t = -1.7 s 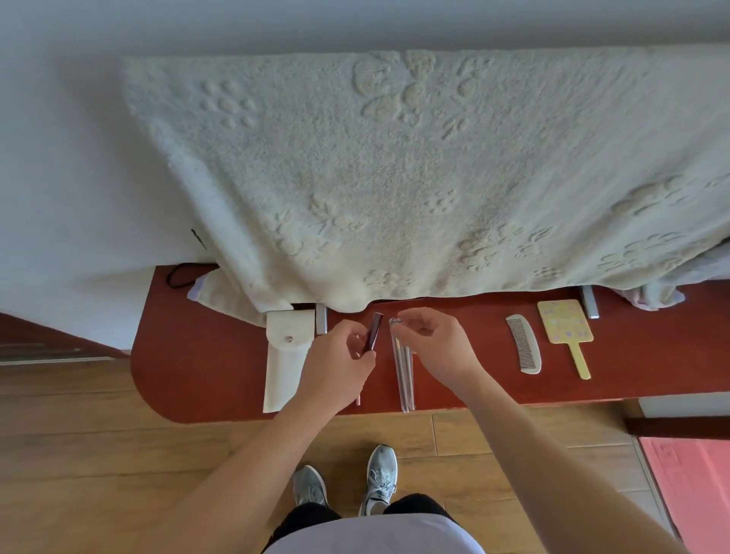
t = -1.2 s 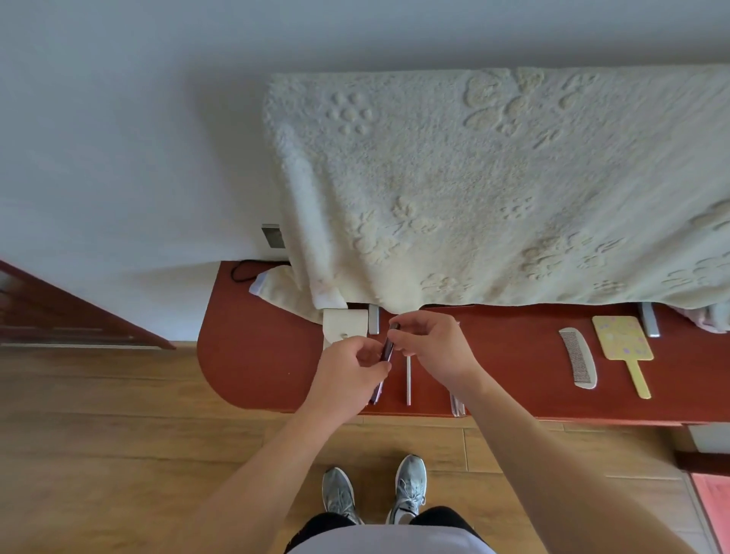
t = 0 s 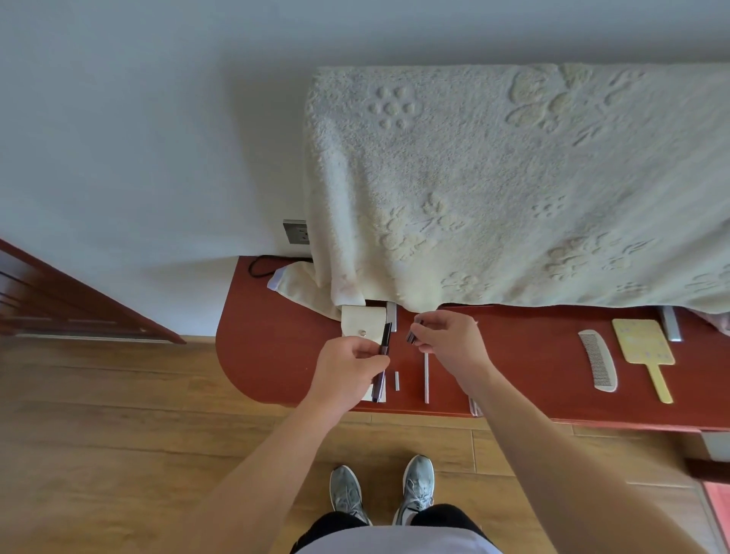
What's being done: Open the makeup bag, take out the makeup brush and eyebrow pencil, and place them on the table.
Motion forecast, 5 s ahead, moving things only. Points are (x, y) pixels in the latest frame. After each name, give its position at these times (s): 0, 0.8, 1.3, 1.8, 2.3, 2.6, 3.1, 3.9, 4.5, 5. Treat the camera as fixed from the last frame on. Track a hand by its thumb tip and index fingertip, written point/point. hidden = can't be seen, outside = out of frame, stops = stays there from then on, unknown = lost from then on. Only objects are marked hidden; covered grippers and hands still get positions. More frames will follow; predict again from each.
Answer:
dark eyebrow pencil: (381, 363) (361, 365) (358, 365) (356, 369) (364, 360) (378, 355) (428, 355) (455, 353) (455, 354) (456, 371)
small dark pencil cap: (413, 335) (398, 349) (396, 343) (396, 342) (395, 349) stops
left hand: (386, 358)/(390, 356) (365, 360)/(367, 358) (362, 362)/(363, 358) (360, 367)/(359, 361) (369, 358)/(367, 353) (385, 350)/(381, 347) (429, 349)/(426, 350) (455, 352)/(446, 346) (456, 356)/(445, 348) (464, 338)/(450, 324)
right hand: (414, 325)/(414, 321) (398, 342)/(395, 343) (396, 345)/(395, 351) (395, 344)/(397, 352) (403, 331)/(409, 319) (418, 329)/(425, 313) (469, 337)/(474, 318) (515, 346)/(520, 329) (521, 347)/(525, 330) (524, 345)/(531, 327)

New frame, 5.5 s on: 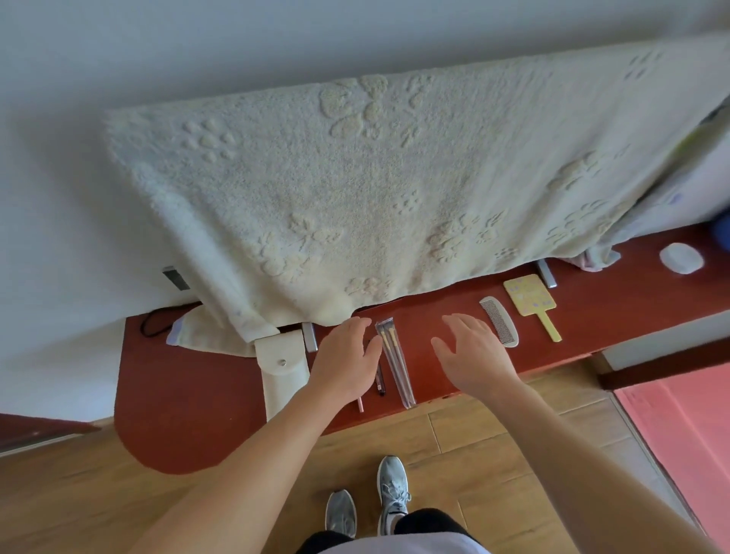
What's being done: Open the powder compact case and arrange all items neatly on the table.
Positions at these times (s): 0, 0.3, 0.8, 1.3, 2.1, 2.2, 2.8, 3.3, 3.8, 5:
left hand: (377, 332)/(368, 312) (378, 334)/(374, 309) (425, 348)/(426, 309) (580, 388)/(579, 341) outside outside outside outside outside (717, 238)/(689, 222)
right hand: (435, 334)/(446, 312) (452, 348)/(465, 324) (523, 388)/(535, 359) (720, 451)/(716, 415) outside outside outside outside outside outside

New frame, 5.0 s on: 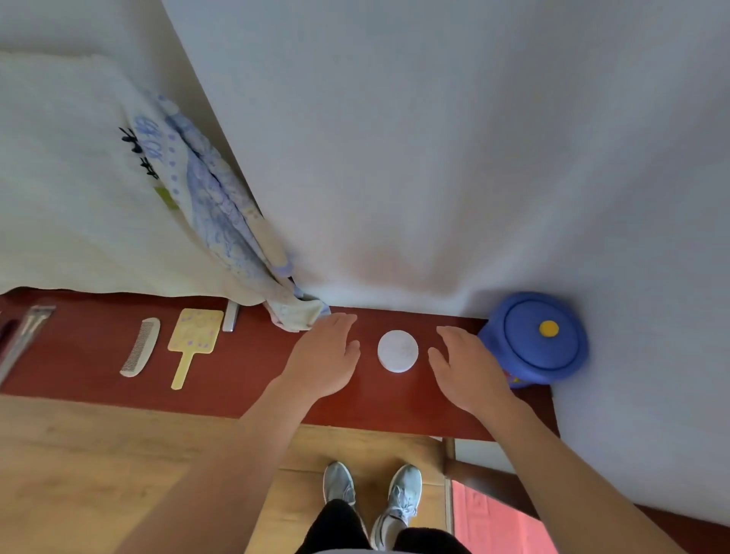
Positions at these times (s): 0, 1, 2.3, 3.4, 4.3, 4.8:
left hand: (357, 336)/(354, 306) (392, 371)/(382, 330) (395, 370)/(381, 335) (392, 373)/(383, 340) (392, 374)/(383, 336) (384, 367)/(364, 325)
right hand: (433, 346)/(441, 324) (397, 368)/(399, 322) (398, 368)/(403, 322) (404, 328)/(403, 324) (406, 318)/(406, 316) (403, 334)/(416, 307)

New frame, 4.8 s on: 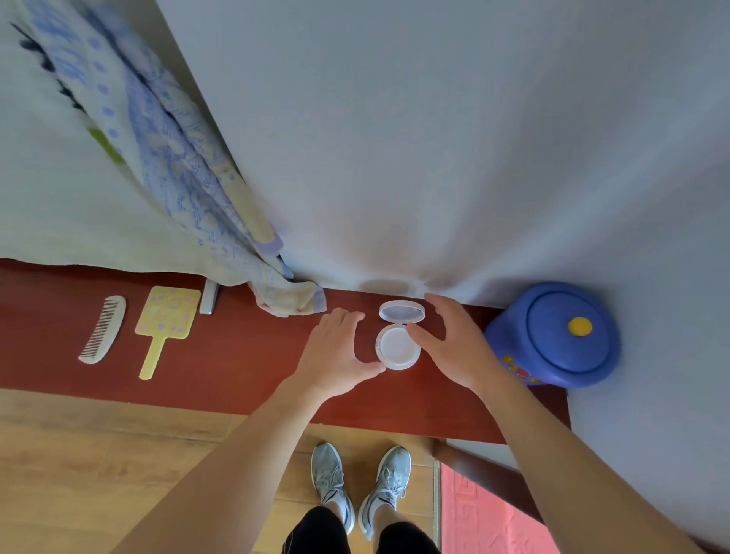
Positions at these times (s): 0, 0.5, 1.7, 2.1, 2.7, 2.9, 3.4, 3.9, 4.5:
left hand: (386, 362)/(363, 312) (372, 340)/(350, 296) (304, 359)/(303, 332) (172, 411)/(175, 372) outside outside outside outside outside
right hand: (410, 326)/(424, 295) (417, 337)/(436, 295) (436, 345)/(440, 305) (297, 391)/(312, 342) (45, 429)/(70, 370) outside outside outside outside

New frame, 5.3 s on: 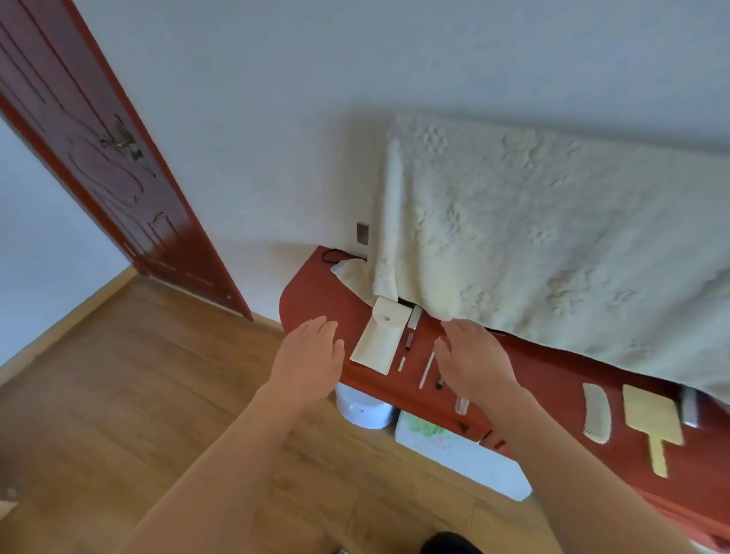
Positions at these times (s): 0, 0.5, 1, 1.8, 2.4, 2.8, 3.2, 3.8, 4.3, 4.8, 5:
makeup brush in clear sleeve: (459, 406) (459, 406) (459, 406) (459, 406) (464, 373) (465, 371) (475, 373) (492, 374) (500, 374) stops
makeup brush in clear sleeve: (464, 408) (464, 408) (464, 408) (464, 408) (471, 379) (477, 379) (494, 385) (510, 390) stops
left hand: (341, 335)/(335, 316) (442, 313)/(438, 312) (464, 335)/(461, 318) (477, 364)/(471, 356) (472, 364)/(469, 361) (470, 363)/(468, 362) (477, 366)/(478, 363) (495, 370)/(493, 366) (500, 372)/(500, 367) stops
right hand: (443, 338)/(445, 335) (531, 341)/(529, 335) (521, 352)/(523, 351) (484, 366)/(489, 365) (476, 369)/(480, 366) (482, 373)/(480, 372) (499, 381)/(496, 379) (516, 383)/(512, 379) (521, 387)/(516, 385) stops

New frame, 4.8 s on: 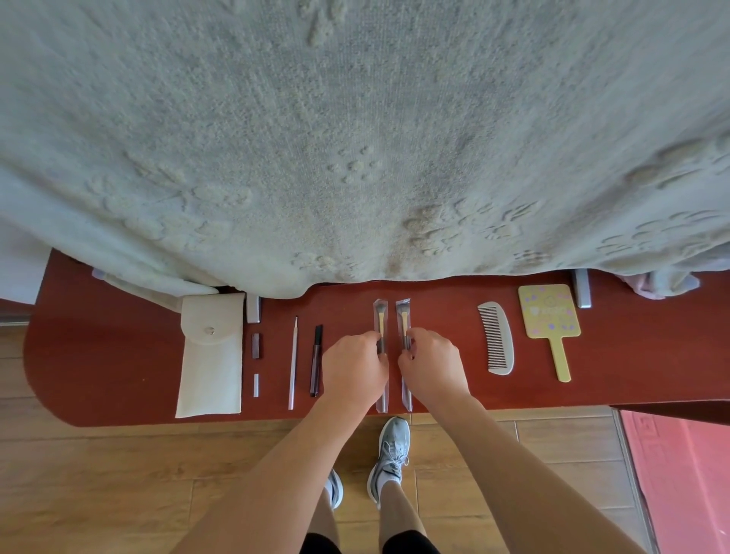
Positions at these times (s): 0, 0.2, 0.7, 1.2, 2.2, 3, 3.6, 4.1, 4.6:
dark eyebrow pencil: (316, 360) (316, 360) (316, 360) (316, 360) (288, 361) (313, 355) (344, 352) stops
thin pale pink eyebrow pencil: (293, 363) (293, 363) (293, 363) (293, 363) (248, 363) (272, 366) (315, 363) (322, 363) (322, 363)
makeup brush in clear sleeve: (381, 355) (381, 355) (380, 357) (363, 339) stops
makeup brush in clear sleeve: (405, 355) (405, 355) (404, 356) (400, 355) (394, 344) stops
left hand: (385, 341)/(382, 329) (385, 343)/(381, 330) (379, 344)/(374, 330) (354, 342)/(345, 320) (293, 354)/(294, 343) (309, 357)/(314, 346) (335, 354)/(341, 343) (343, 353)/(347, 344) (342, 352)/(346, 341)
right hand: (413, 348)/(406, 343) (410, 347)/(406, 342) (409, 346)/(406, 340) (394, 344)/(397, 348) (309, 354)/(318, 353) (336, 355)/(340, 354) (360, 353)/(362, 354) stops

